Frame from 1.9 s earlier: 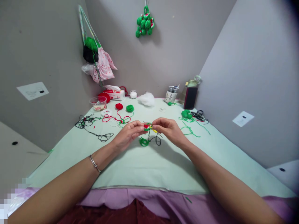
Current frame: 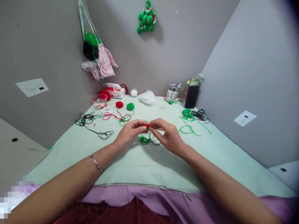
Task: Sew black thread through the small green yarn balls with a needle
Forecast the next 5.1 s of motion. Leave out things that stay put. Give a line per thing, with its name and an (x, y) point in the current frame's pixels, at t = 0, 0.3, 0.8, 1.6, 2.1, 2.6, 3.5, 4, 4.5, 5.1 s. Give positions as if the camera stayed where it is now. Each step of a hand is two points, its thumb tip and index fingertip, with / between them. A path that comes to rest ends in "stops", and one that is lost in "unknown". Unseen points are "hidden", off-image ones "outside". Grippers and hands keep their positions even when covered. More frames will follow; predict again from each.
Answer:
green crocheted yarn-ball ornament with red and white trim: (145, 134) (145, 138) (144, 134) (142, 129) (144, 131) (143, 131) (144, 131) (144, 133) stops
needle with black thread: (154, 138) (154, 140) (149, 134) (164, 146) (153, 150) stops
orange thread snips: (157, 127) (157, 127) (157, 127) (157, 127) (159, 127) (160, 129) (153, 125) (152, 128) stops
left hand: (148, 127)/(149, 125) (150, 129)/(148, 128) (143, 125)/(140, 123) (137, 119)/(135, 118) (143, 124)/(142, 122) (143, 124)/(141, 122) (144, 124)/(143, 122) (145, 127)/(145, 124) (146, 129)/(145, 125) (147, 131)/(147, 126)
right hand: (151, 128)/(148, 127) (152, 132)/(147, 132) (159, 128)/(158, 130) (186, 130)/(184, 133) (164, 127)/(159, 125) (166, 130)/(161, 129) (152, 130)/(153, 130) (151, 131)/(153, 131) (150, 132)/(152, 133) (149, 131)/(154, 135)

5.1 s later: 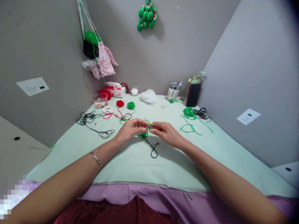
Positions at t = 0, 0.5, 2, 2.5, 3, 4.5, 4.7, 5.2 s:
needle with black thread: (153, 149) (153, 149) (152, 145) (150, 142) (151, 142) (157, 144) stops
orange thread snips: (151, 127) (162, 125) hidden hidden (172, 129) stops
small green crocheted motif with yarn tails: (123, 119) hidden (122, 116) (142, 126) hidden hidden hidden hidden
left hand: (148, 129)/(147, 125) (139, 117)/(138, 116) (125, 112)/(124, 112) (146, 123)/(146, 124) (148, 127)/(148, 126) stops
right hand: (150, 130)/(155, 134) (164, 123)/(164, 121) (156, 132)/(153, 130) (151, 125)/(155, 128) (150, 127)/(153, 129) stops

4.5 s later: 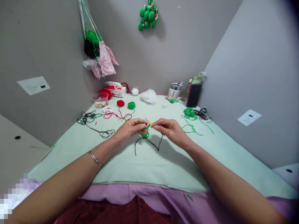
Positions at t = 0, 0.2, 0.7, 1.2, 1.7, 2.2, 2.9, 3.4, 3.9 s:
green crocheted yarn-ball ornament with red and white trim: (146, 131) (146, 131) (146, 132) (147, 132) (148, 133) (150, 137) (147, 132) stops
needle with black thread: (157, 144) (157, 145) (157, 145) (152, 144) (152, 144) (154, 137) (170, 119) (173, 120) (174, 120)
left hand: (148, 125)/(149, 125) (148, 125)/(148, 125) (149, 127)/(150, 125) (149, 127)/(147, 127) (152, 134)/(148, 131) (155, 139)/(150, 136) (151, 131)/(146, 131) (150, 133)/(145, 132) (150, 134)/(144, 132)
right hand: (153, 127)/(151, 129) (152, 127)/(151, 128) (151, 127)/(151, 129) (151, 130)/(148, 126) (152, 132)/(150, 134) (155, 122)/(156, 125) (191, 102)/(194, 105) (202, 100)/(207, 104) (208, 101)/(212, 104)

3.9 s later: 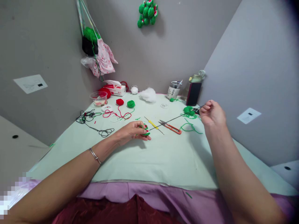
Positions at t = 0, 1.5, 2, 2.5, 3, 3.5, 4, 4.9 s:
needle with black thread: (174, 119) (176, 119) (175, 117) (166, 122) (152, 129) (150, 128) (155, 135) (156, 136)
left hand: (149, 132)/(144, 131) (149, 133)/(145, 131) (148, 130)/(143, 129) (143, 121)/(137, 121) (146, 125)/(141, 122) (146, 127)/(142, 124) (144, 127)/(145, 127) (152, 130)/(150, 128)
right hand: (208, 99)/(211, 103) (214, 102)/(218, 103) (211, 101)/(216, 102) unknown

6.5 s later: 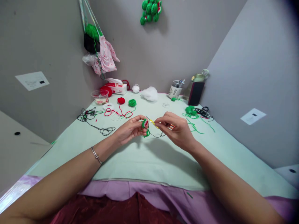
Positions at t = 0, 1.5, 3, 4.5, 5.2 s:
left hand: (147, 124)/(147, 121) (150, 124)/(147, 122) (152, 127)/(149, 130) (150, 125)/(147, 127) (149, 125)/(144, 126)
right hand: (157, 124)/(154, 126) (157, 126)/(155, 128) (158, 125)/(157, 129) (156, 124)/(154, 123) (163, 121)/(159, 125)

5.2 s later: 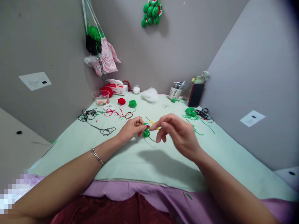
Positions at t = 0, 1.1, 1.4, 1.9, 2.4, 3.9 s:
needle with black thread: (152, 138) (153, 129) (153, 131) (152, 132) (155, 135) (168, 125)
right hand: (163, 122)/(159, 126) (157, 125)/(154, 127) (157, 126)/(155, 129) (156, 128)/(154, 131) (149, 130)/(150, 121) (181, 106)/(178, 104)

